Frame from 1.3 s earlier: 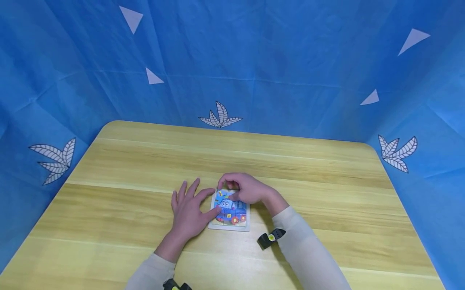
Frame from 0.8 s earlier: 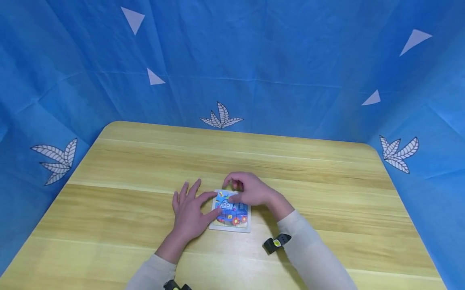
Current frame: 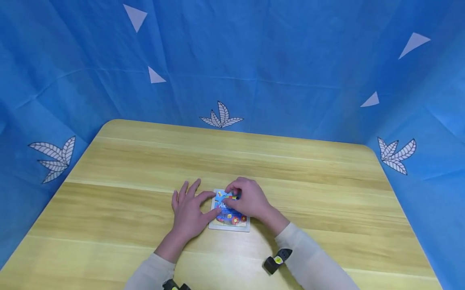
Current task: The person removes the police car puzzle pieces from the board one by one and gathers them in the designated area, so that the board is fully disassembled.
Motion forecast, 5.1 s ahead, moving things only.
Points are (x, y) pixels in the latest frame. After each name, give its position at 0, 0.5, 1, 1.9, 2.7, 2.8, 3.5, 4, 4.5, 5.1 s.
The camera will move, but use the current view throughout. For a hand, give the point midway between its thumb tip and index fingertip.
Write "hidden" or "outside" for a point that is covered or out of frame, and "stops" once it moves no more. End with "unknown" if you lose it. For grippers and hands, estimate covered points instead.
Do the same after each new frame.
blue corner puzzle piece with yellow detail: (220, 195) (220, 195) (217, 197) (218, 197) (241, 187) (248, 187) (274, 189) (277, 190) (278, 186) (278, 186)
right hand: (226, 196) (224, 196) (221, 196) (223, 196) (246, 187) (253, 187) (278, 188) (281, 189) (271, 188) (239, 192)

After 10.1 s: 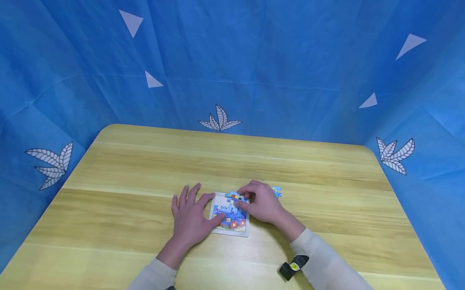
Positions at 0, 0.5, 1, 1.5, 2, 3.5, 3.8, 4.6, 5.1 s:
puzzle piece with police siren lights: (235, 196) (239, 195) (271, 191) (290, 192) (293, 194) stops
right hand: (237, 198) (243, 197) (272, 193) (294, 195) (297, 195) (258, 200) (250, 201) (246, 204) (246, 205)

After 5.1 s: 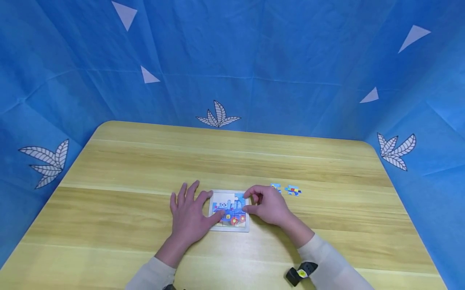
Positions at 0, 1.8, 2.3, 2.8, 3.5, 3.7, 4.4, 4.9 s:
right hand: (245, 203) (240, 204) (241, 201) (240, 198) (236, 198) (235, 197) (243, 195) (243, 194)

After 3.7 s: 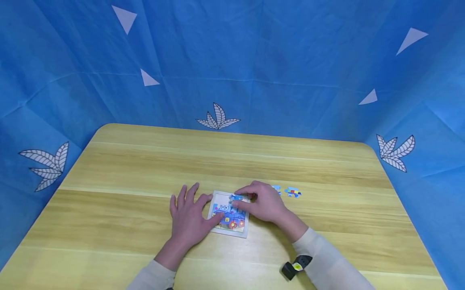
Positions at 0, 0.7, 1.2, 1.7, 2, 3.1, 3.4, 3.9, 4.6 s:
light blue sky corner puzzle piece: (236, 199) (241, 195) (240, 195) (243, 192) (264, 192) (310, 195) stops
right hand: (235, 199) (243, 197) (243, 196) (248, 193) (267, 193) (314, 195) (315, 195) (314, 195) (280, 194)

